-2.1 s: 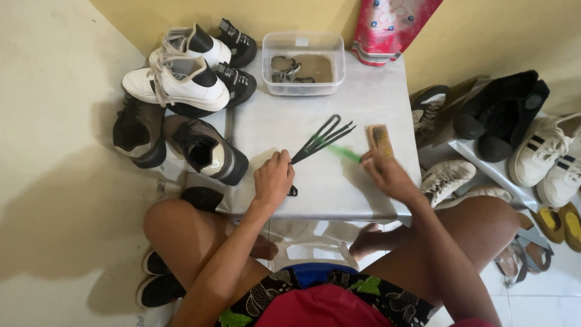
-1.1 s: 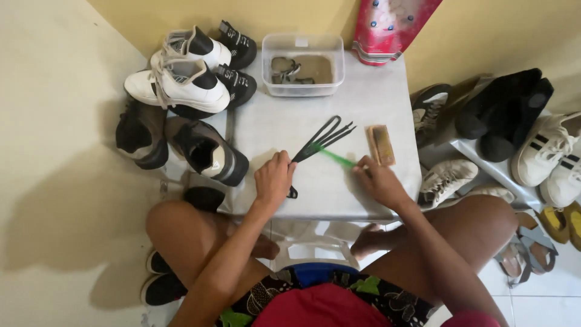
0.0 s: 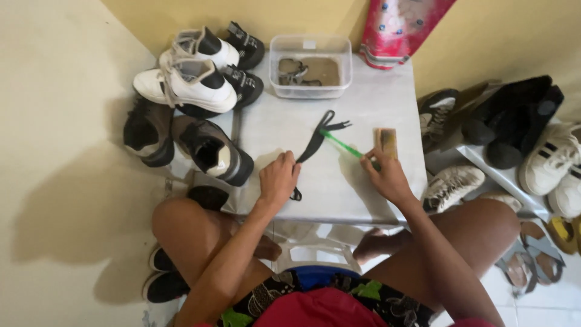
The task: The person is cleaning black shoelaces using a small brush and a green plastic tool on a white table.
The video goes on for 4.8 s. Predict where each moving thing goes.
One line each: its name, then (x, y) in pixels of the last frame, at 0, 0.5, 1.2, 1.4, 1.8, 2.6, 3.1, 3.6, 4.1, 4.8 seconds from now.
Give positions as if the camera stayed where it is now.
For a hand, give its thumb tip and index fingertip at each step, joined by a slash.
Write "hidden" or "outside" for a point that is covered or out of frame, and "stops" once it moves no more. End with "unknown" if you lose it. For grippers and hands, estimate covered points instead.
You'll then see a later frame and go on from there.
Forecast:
green toothbrush: (346, 147) (354, 141) (339, 152) (334, 152) (347, 142) (368, 122) (426, 95) (356, 142) (344, 148) (322, 165)
plaid cloth rag: hidden hidden (369, 123) (369, 123) (369, 123) (358, 144) (388, 101) (382, 103) stops
left hand: (299, 165)/(291, 168) (297, 169)/(289, 171) (297, 170)/(290, 171) (297, 170)/(290, 172) (297, 169)/(291, 171) (298, 170)/(291, 171) (297, 170)/(291, 172) (298, 170)/(290, 172) (297, 171)/(289, 173) (291, 175)/(285, 177)
right hand: (364, 162)/(364, 160) (367, 152)/(369, 149) (358, 165)/(357, 160) (357, 167)/(353, 161) (357, 156)/(370, 159) (359, 152)/(372, 143) (398, 96)/(413, 108) (362, 160)/(379, 158) (363, 161)/(369, 166) (342, 179)/(339, 175)

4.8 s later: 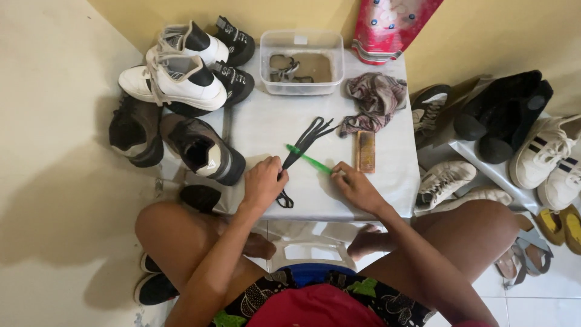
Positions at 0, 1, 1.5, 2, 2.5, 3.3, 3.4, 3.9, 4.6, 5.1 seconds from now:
green toothbrush: (314, 163) (333, 151) (335, 147) (327, 160) (352, 136) (341, 141) (333, 149) (338, 141) (334, 150) (332, 150)
left hand: (283, 173)/(278, 175) (292, 162)/(287, 161) (287, 165)/(283, 164) stops
right hand: (334, 177)/(332, 173) (348, 163)/(345, 170) (352, 157)/(349, 162) (344, 169)/(345, 172) (369, 150)/(366, 154) (354, 152)/(355, 159) (346, 159)/(346, 164) (350, 152)/(351, 156) (349, 161)/(349, 160) (349, 158)/(351, 161)

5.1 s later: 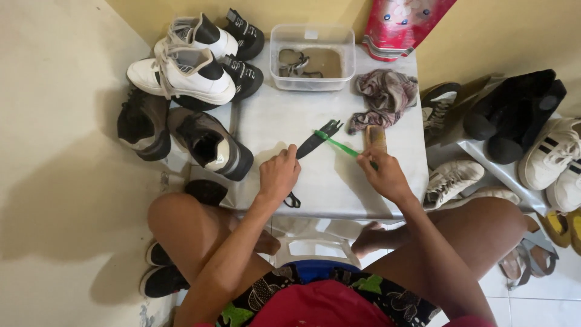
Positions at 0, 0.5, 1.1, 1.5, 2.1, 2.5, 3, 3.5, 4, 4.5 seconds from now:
green toothbrush: (341, 146) (346, 151) (358, 139) (355, 139) (344, 151) (356, 133) (360, 139) (358, 140) (352, 142) (363, 136)
right hand: (358, 155)/(359, 158) (361, 159)/(362, 160) (369, 151)/(371, 151) (368, 149)/(368, 153) (361, 158)/(364, 160) (370, 149)/(366, 148) (375, 150)/(371, 146) (370, 148)/(366, 146) (368, 149)/(365, 148) (378, 145)/(374, 142)

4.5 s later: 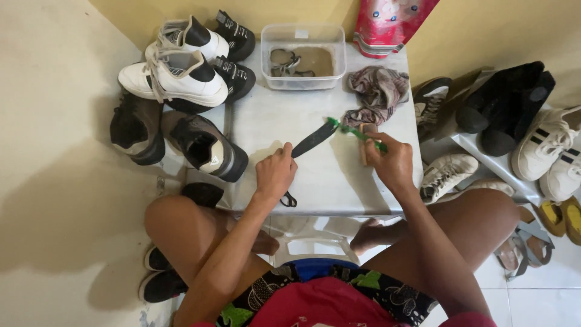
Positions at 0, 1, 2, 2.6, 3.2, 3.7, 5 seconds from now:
green toothbrush: (357, 133) (360, 132) (329, 56) (345, 70) (328, 143) (333, 147) (343, 142)
right hand: (372, 142)/(368, 138) (376, 141)/(373, 137) (346, 57)/(346, 56) (366, 75)/(367, 76) (352, 151)/(349, 154) (348, 161)/(348, 157) (358, 151)/(358, 150)

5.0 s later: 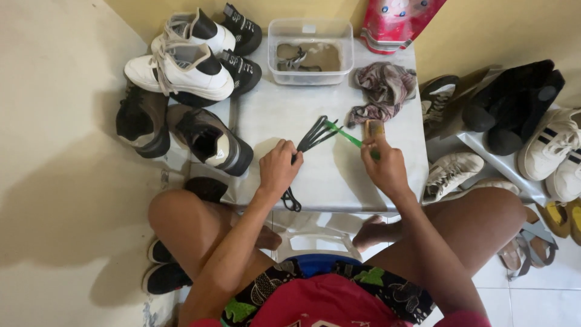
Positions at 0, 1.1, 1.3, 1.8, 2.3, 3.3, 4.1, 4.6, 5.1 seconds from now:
green toothbrush: (350, 137) (345, 135) (344, 136) (346, 138) (348, 135) (341, 139) (342, 135) (342, 135) (406, 66)
left hand: (299, 154)/(293, 156) (300, 155)/(294, 156) (299, 154)/(293, 156) (299, 153)/(300, 140) (304, 153)/(302, 144) (300, 157)/(296, 152) stops
right hand: (364, 147)/(364, 145) (358, 152)/(355, 140) (358, 149)/(354, 140) (360, 152)/(353, 140) (363, 146)/(354, 141) (357, 145)/(352, 144) (356, 145)/(355, 146) (358, 141)/(360, 146) (392, 109)/(412, 96)

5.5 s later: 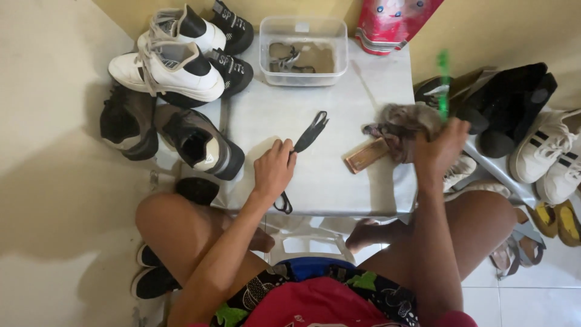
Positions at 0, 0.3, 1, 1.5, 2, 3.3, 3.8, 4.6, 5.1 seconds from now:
green toothbrush: (444, 88) (441, 109) (336, 143) (325, 152) (323, 159) (319, 163) (312, 162) (347, 139) (336, 146)
plaid cloth rag: (407, 127) (420, 141) hidden hidden hidden hidden hidden hidden hidden
right hand: (422, 135)/(443, 127) (417, 147)/(450, 147) (345, 158)/(347, 169) (337, 169)/(333, 170) (338, 175)/(330, 178) (336, 180)/(327, 182) (329, 175)/(322, 177) (360, 151)/(359, 156) (354, 157)/(354, 160)

